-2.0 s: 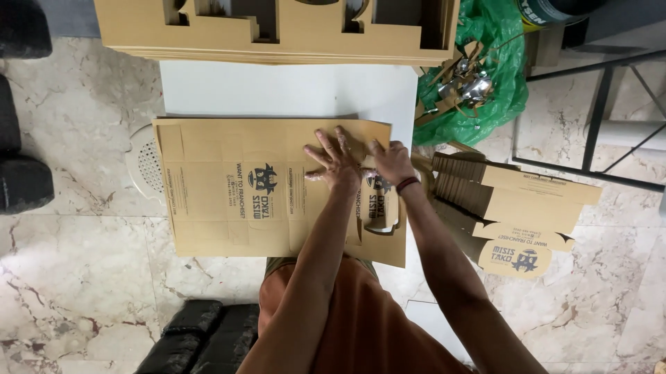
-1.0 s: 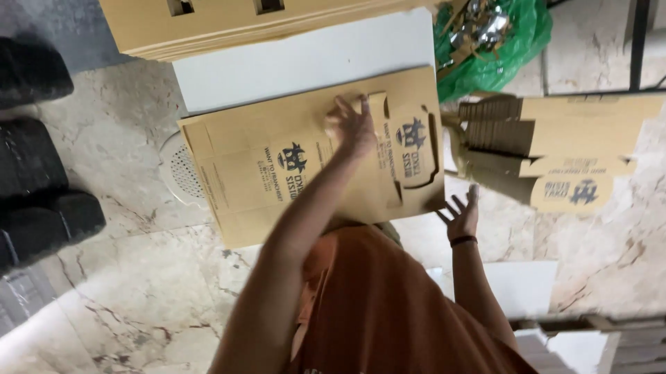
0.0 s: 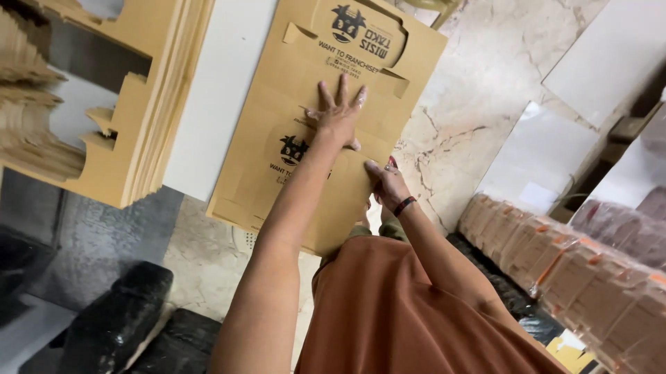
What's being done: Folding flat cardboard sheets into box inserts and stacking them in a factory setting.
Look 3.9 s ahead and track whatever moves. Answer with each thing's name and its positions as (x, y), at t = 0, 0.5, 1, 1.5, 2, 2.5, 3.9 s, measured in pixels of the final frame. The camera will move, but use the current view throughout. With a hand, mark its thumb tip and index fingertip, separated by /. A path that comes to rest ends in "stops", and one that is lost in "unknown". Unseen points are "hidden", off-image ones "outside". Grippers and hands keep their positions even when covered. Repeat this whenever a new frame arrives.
small printed cardboard box blank with silver backing: hidden hidden (388, 138) (388, 138) (364, 136) (440, 114) (539, 307)
left hand: (355, 151)/(363, 91) (354, 148)/(363, 89) (385, 111)/(384, 80) (385, 162)/(392, 149) (360, 128)/(373, 104) (420, 114)/(426, 111) (470, 237)/(466, 198)
right hand: (365, 164)/(367, 165) (361, 162)/(361, 166) (415, 177)/(411, 180) (432, 209)/(444, 196) (450, 188)/(466, 179) (447, 198)/(460, 187) (506, 239)/(498, 219)

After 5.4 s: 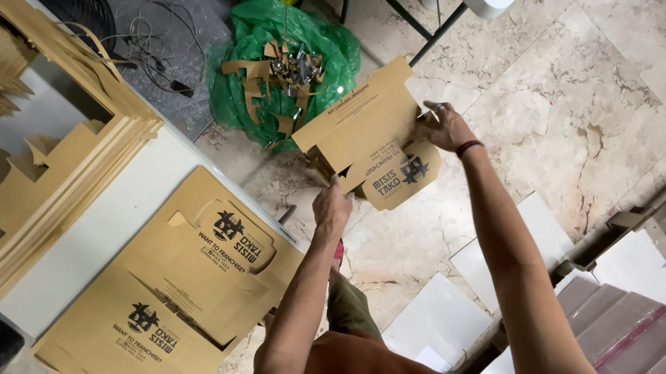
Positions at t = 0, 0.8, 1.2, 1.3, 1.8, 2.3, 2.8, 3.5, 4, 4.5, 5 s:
bunch of large printed die-cut cardboard sheets: (175, 293) (175, 293) (175, 293) (178, 290) (182, 287) (183, 284) (187, 293) (189, 283) (197, 278) stops
small printed cardboard box blank with silver backing: (366, 135) (292, 250) stops
left hand: (351, 195)/(334, 178) (297, 260)/(291, 242) (212, 329)/(199, 293) (214, 326)/(218, 286) (223, 311)/(248, 280) (230, 305)/(241, 263) (232, 300)/(246, 262) (233, 289)/(244, 251) (264, 283)/(239, 240) (262, 282)/(247, 239) (261, 277)/(252, 234)
right hand: (425, 130)/(425, 103) (422, 176)/(436, 159) (268, 315)/(269, 319) (246, 327)/(246, 329) (215, 341)/(227, 349) (239, 309)/(233, 319) (243, 307)/(236, 312) (245, 295)/(250, 299) (269, 280)/(273, 282) (257, 285)/(265, 287) (253, 280)/(262, 279)

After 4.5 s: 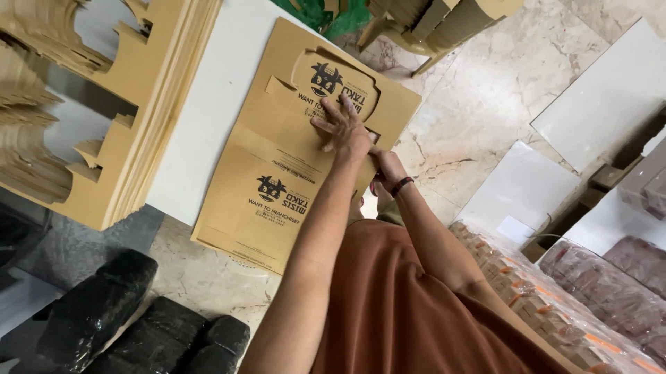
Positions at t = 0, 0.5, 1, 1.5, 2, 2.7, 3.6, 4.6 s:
bunch of large printed die-cut cardboard sheets: (302, 154) (301, 151) (299, 153) (299, 151) (300, 152) (301, 155) (290, 157) (290, 180)
left hand: (366, 142)/(342, 99) (363, 138)/(346, 93) (361, 136)/(345, 93) (354, 115)/(357, 94) (343, 127)/(361, 99) (287, 157)/(282, 114) (215, 240)/(204, 252) (293, 296)/(287, 288)
right hand: (364, 144)/(367, 151) (360, 138)/(362, 144) (362, 146)/(365, 157) (389, 117)/(385, 121) (394, 105)/(396, 107) (338, 192)/(348, 202) (311, 258)/(317, 258) (303, 275)/(310, 269)

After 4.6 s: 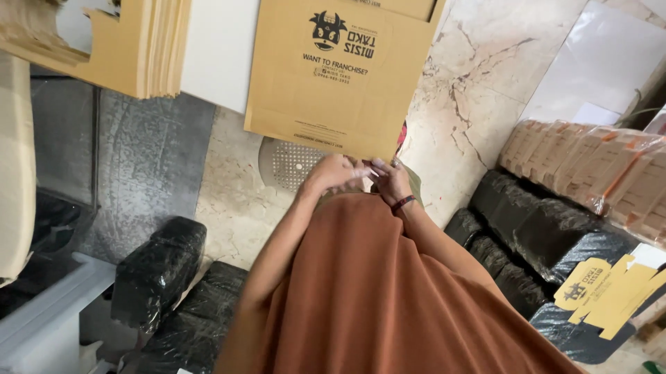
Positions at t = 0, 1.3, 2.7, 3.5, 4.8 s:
bunch of large printed die-cut cardboard sheets: (349, 8) outside outside outside outside
left hand: (371, 169)/(360, 168) (371, 150)/(373, 91) (374, 149)/(373, 90) (376, 149)/(373, 90) (367, 127)/(375, 66)
right hand: (373, 159)/(379, 155) (385, 155)/(395, 158) (389, 149)/(388, 157) (393, 147)/(399, 155) (386, 124)/(394, 141)

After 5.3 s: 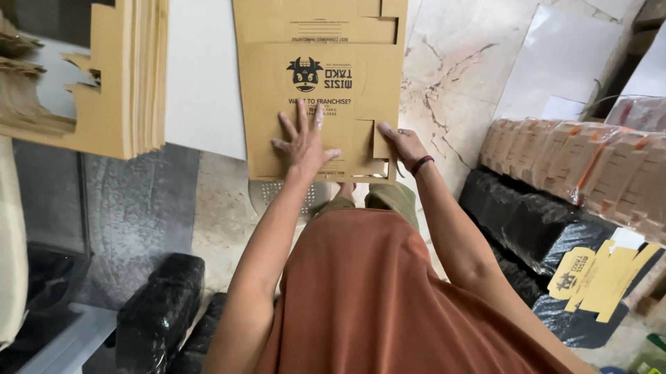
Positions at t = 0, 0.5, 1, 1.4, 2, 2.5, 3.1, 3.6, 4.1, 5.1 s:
bunch of large printed die-cut cardboard sheets: (321, 39) (314, 52) (313, 51) (312, 56) (312, 58) (313, 60) (313, 59) (316, 64) (308, 53) (321, 52)
left hand: (341, 158)/(321, 108) (336, 126)/(319, 85) (345, 129)/(322, 78) (340, 133)/(322, 77) (349, 131)/(322, 78) (345, 115)/(323, 79) (357, 129)/(324, 79) (353, 125)/(325, 82) (331, 102)/(315, 76) (249, 73)/(219, 68)
right hand: (379, 127)/(381, 141) (362, 133)/(346, 145) (357, 130)/(344, 144) (360, 123)/(350, 140) (360, 126)/(349, 142) (366, 117)/(370, 131) (357, 124)/(359, 130) (351, 120)/(361, 136) (328, 102)/(341, 120) (377, 116)/(384, 118)

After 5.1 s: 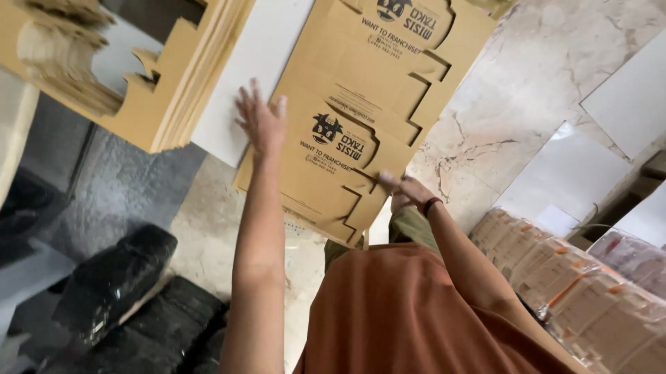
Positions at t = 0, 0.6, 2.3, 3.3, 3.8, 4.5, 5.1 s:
bunch of large printed die-cut cardboard sheets: (359, 104) (367, 131) (368, 131) (340, 128) (337, 133) (346, 117) (346, 115)
left hand: (288, 102)/(263, 88) (313, 188)/(291, 192) (397, 202)/(389, 197) (445, 57)/(405, 48) (438, 56)/(392, 36) (465, 49)/(402, 31) (429, 70)/(403, 44)
right hand: (390, 179)/(395, 180) (414, 139)/(421, 133) (504, 71)/(507, 57) (472, 40)/(475, 26) (472, 41)/(480, 35) (482, 48)/(493, 66) (498, 42)/(496, 63)

